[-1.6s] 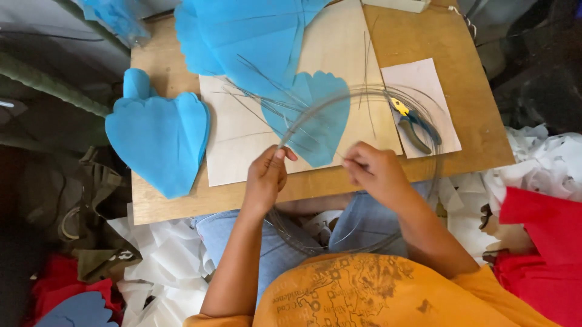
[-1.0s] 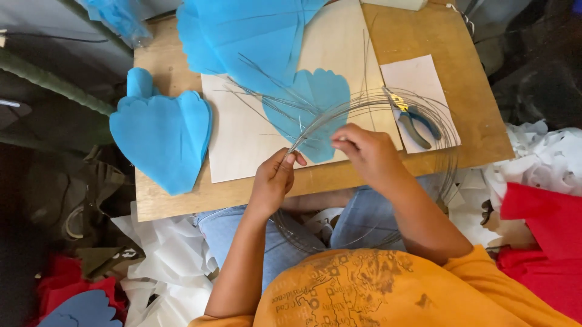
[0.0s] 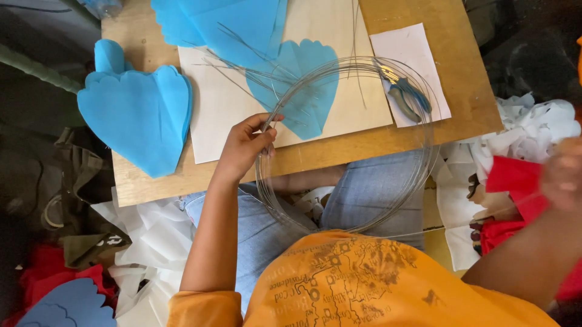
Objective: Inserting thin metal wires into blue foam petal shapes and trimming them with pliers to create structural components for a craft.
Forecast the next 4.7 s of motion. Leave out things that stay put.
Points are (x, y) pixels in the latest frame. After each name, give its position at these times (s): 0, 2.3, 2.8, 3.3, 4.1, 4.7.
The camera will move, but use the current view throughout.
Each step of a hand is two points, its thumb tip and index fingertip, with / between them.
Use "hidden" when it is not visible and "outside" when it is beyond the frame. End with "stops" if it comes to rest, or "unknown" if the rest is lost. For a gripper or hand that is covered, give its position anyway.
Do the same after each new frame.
coil of thin metal wire: (346, 148) (338, 163) (345, 150) (342, 139) (345, 147) (345, 147)
right hand: (549, 160)/(554, 138) (296, 95)/(293, 97) (296, 100)/(292, 93) (296, 94)/(292, 86) (306, 83)/(298, 81) (322, 72)/(314, 76)

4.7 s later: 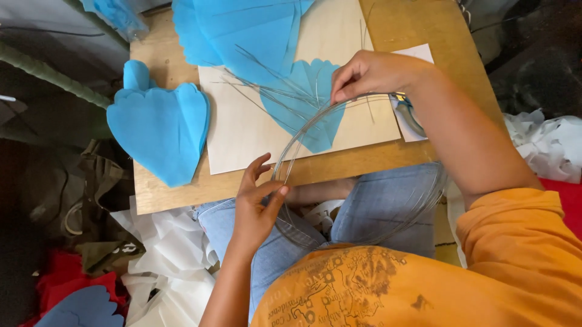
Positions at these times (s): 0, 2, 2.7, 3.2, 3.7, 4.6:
coil of thin metal wire: (362, 168) (346, 169) (331, 171) (326, 165) (322, 182) (340, 198)
long single wire strand: hidden hidden (528, 23) hidden hidden (546, 78)
left hand: (288, 191)/(291, 189) (281, 134)/(288, 146) (257, 141)/(266, 151) (240, 150)/(255, 154) (244, 213)/(260, 216) (247, 207)/(242, 203)
right hand: (342, 100)/(335, 103) (339, 71)/(336, 62) (319, 70)/(313, 60) unknown

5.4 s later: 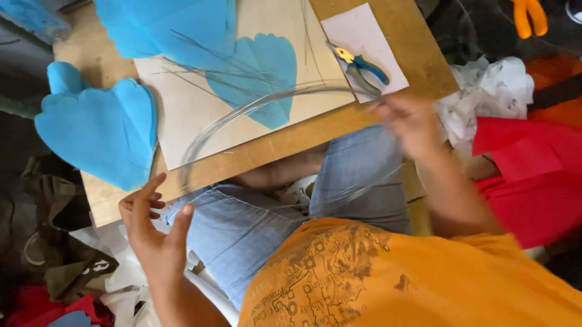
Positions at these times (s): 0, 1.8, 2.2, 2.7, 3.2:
coil of thin metal wire: (291, 150) (558, 167) (564, 155) (470, 161) (453, 159)
long single wire strand: hidden (346, 92) (374, 81) (425, 122) (393, 152)
left hand: (194, 204)/(165, 177) (280, 176)/(278, 150) (316, 157)/(328, 137) (329, 173)/(343, 157) (319, 208)/(323, 175)
right hand: (381, 111)/(375, 108) outside/(578, 116) (559, 130)/(557, 130) (429, 169)/(440, 169) (410, 180)/(416, 185)

